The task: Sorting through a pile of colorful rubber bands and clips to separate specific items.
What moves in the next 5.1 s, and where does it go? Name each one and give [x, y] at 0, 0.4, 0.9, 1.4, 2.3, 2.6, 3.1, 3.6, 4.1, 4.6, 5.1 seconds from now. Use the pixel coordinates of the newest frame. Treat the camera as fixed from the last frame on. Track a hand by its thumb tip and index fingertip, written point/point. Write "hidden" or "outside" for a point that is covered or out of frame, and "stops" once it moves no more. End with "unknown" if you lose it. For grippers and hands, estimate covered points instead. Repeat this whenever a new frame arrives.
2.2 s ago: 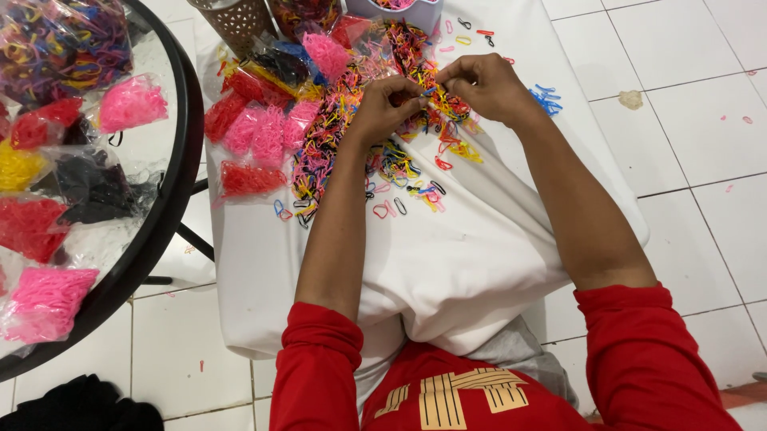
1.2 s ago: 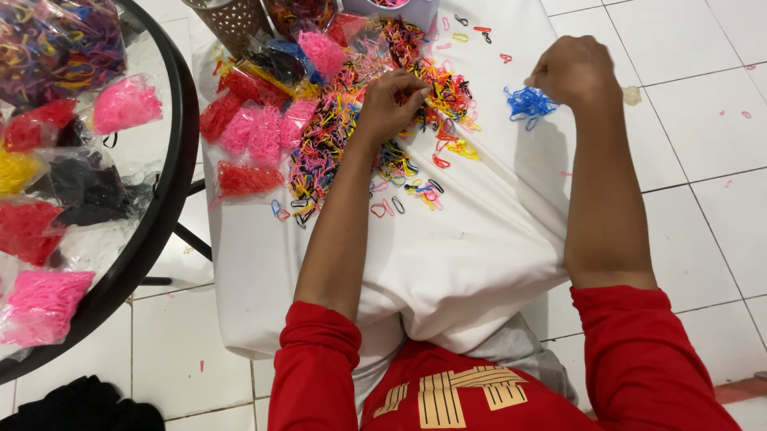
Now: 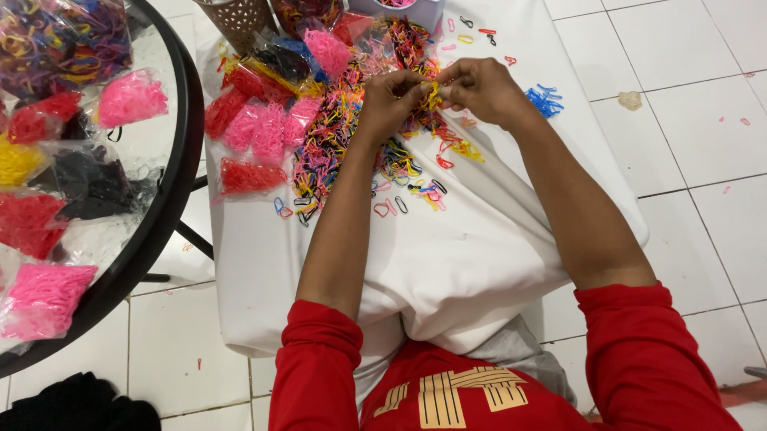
blue rubber band: hidden hidden hidden [428, 94] [491, 74] [545, 91] hidden hidden hidden hidden hidden
clump of multicolored rubber bands: hidden hidden hidden hidden hidden hidden hidden [396, 106] [417, 98] [421, 97] [427, 83]
left hand: [430, 85]/[430, 83] [429, 81]/[431, 78] [435, 133]/[443, 109] [429, 99]/[427, 97] [417, 81]/[426, 73] [417, 74]/[420, 75] [399, 59]/[404, 52] [382, 53]/[394, 49] [416, 68]/[421, 68] [425, 85]/[426, 66] [413, 71]/[421, 61]
right hand: [441, 91]/[438, 85] [443, 74]/[452, 77] [442, 69]/[456, 78] [438, 91]/[439, 85] [489, 72]/[497, 72] [554, 83]/[553, 93] [503, 72]/[507, 66] [396, 132]/[393, 120] [419, 85]/[418, 89] [426, 78]/[416, 84] [435, 69]/[438, 65]

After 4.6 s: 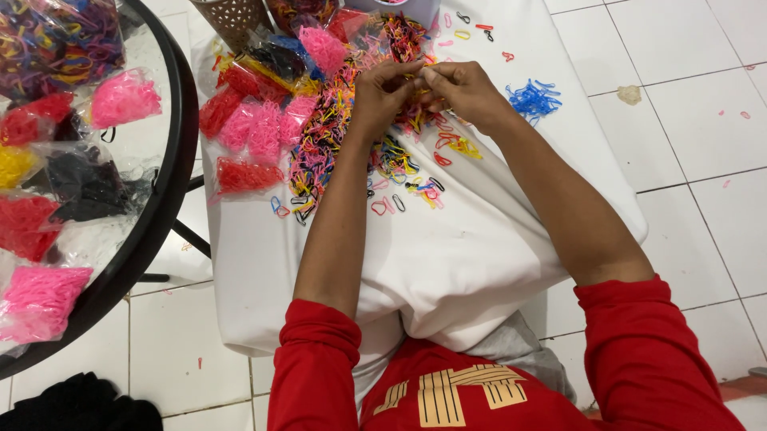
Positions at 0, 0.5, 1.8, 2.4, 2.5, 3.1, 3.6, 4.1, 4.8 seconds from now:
blue rubber band: hidden hidden [407, 96] [407, 97] [408, 97] [417, 92] [435, 78] [542, 90] hidden
left hand: [422, 82]/[423, 62] [410, 67]/[418, 57] [403, 103]/[415, 97] [412, 103]/[420, 101] [412, 103]/[417, 102] [419, 101]/[424, 91] [426, 97]/[412, 107] [417, 93]/[416, 97] [388, 71]/[404, 62]
right hand: [423, 74]/[413, 80] [432, 65]/[435, 61] [413, 105]/[409, 90] [419, 99]/[416, 97] [420, 96]/[418, 94] [418, 97]/[420, 92] [440, 78]/[440, 78] [546, 83]/[547, 84] [402, 135]/[397, 107]

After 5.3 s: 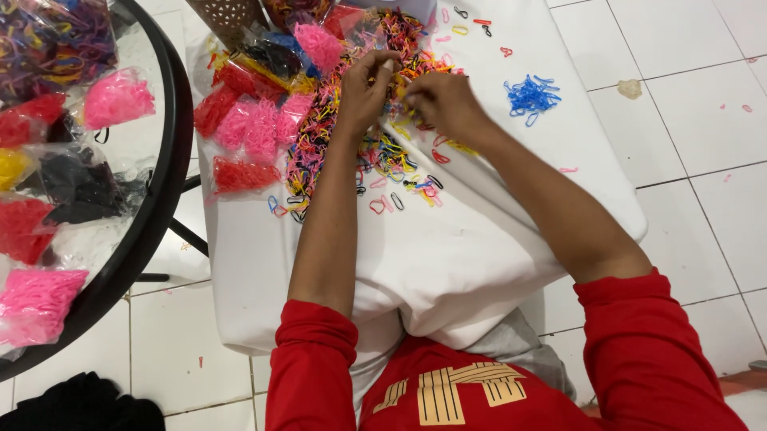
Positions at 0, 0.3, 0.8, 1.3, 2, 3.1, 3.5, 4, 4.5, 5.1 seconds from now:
blue rubber band: hidden hidden [423, 68] [425, 81] [427, 99] [460, 80] [546, 84] hidden hidden hidden
clump of multicolored rubber bands: [403, 96] [417, 80] hidden hidden hidden hidden hidden hidden hidden hidden
left hand: [390, 62]/[400, 56] [419, 83]/[414, 69] [424, 83]/[417, 73] [425, 82]/[418, 90] [428, 101]/[429, 93] [418, 79]/[419, 80] [417, 76]/[418, 76] [400, 72]/[410, 55] [393, 56]/[403, 79] [400, 62]/[402, 72]
right hand: [413, 100]/[404, 99] [424, 76]/[420, 78] [424, 71]/[425, 73] [438, 51]/[438, 55] [438, 74]/[440, 74] [454, 90]/[465, 86] [542, 75]/[559, 80] [492, 75]/[492, 73] [420, 120]/[422, 119] [417, 94]/[420, 96]

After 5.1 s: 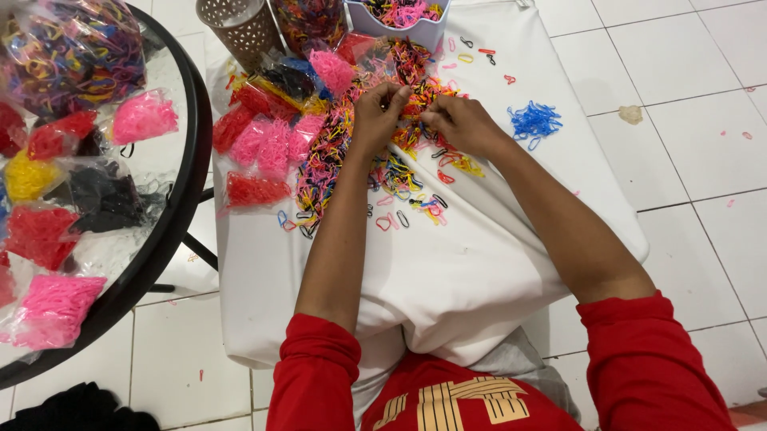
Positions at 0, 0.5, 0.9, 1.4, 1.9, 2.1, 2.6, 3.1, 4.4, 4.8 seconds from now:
left hand: [409, 87]/[410, 96] [412, 87]/[411, 98] [421, 144]/[420, 113] [422, 123]/[424, 115] [428, 123]/[425, 114] [425, 125]/[423, 118] [428, 125]/[428, 117] [430, 122]/[429, 116] [408, 82]/[411, 105] [405, 80]/[411, 98]
right hand: [424, 117]/[427, 118] [421, 102]/[426, 106] [435, 85]/[436, 90] [444, 83]/[433, 85] [422, 104]/[421, 97] [420, 113]/[420, 106] [427, 105]/[430, 105] [433, 101]/[432, 100] [421, 141]/[418, 111] [428, 118]/[426, 110]

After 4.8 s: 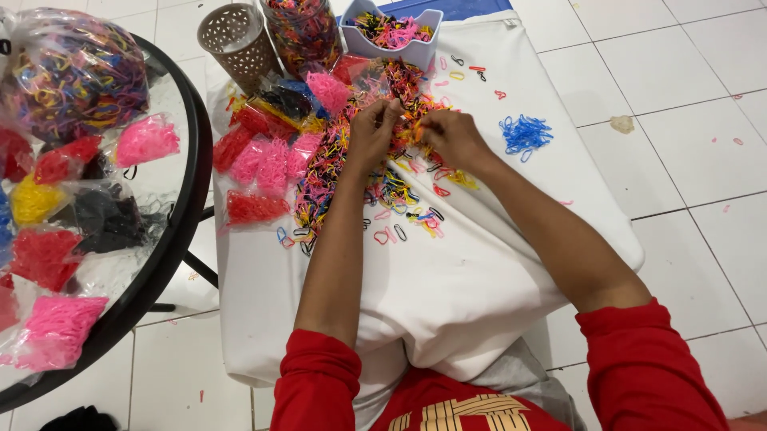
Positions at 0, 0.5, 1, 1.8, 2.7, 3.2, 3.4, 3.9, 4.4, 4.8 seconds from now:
clump of multicolored rubber bands: [413, 132] [423, 121] [428, 120] [418, 116] hidden hidden hidden hidden hidden hidden
left hand: [397, 100]/[404, 116] [408, 106]/[407, 121] [429, 135]/[419, 118] [418, 111]/[417, 109] [405, 101]/[410, 93] [409, 165]/[402, 117] [407, 158]/[404, 126] [418, 142]/[420, 114] [410, 139]/[410, 82] [414, 141]/[414, 85]
right hand: [422, 134]/[420, 127] [426, 118]/[417, 107] [434, 118]/[423, 101] [429, 105]/[424, 100] [526, 103]/[552, 119] [455, 129]/[457, 115] [449, 133]/[447, 118] [426, 118]/[424, 111] [409, 132]/[414, 124] [416, 116]/[420, 115]

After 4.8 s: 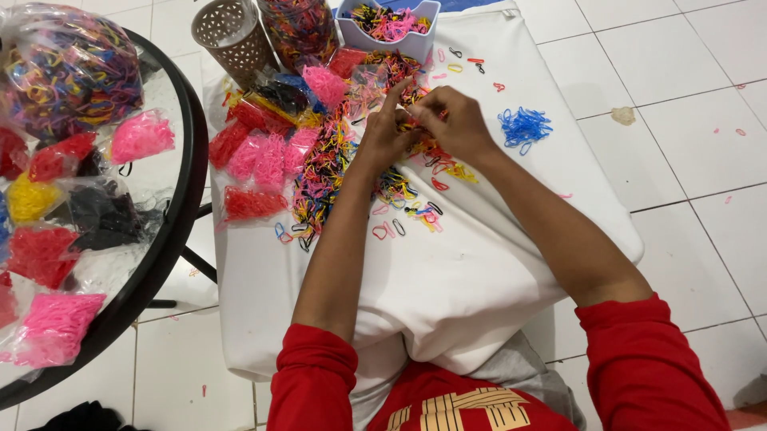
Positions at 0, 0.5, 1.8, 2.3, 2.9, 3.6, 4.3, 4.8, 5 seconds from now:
left hand: [413, 135]/[413, 78] [405, 122]/[417, 95] [407, 99]/[405, 115] [401, 94]/[400, 107] [403, 96]/[405, 106] [433, 159]/[432, 120] [401, 106]/[397, 119] [374, 85]/[396, 83] [367, 82]/[389, 77]
right hand: [415, 110]/[419, 109] [427, 98]/[431, 90] [525, 99]/[530, 109] [417, 144]/[412, 132] [422, 113]/[418, 115] [445, 112]/[433, 105] [529, 105]/[532, 107] [419, 129]/[417, 125] [391, 153]/[394, 135]

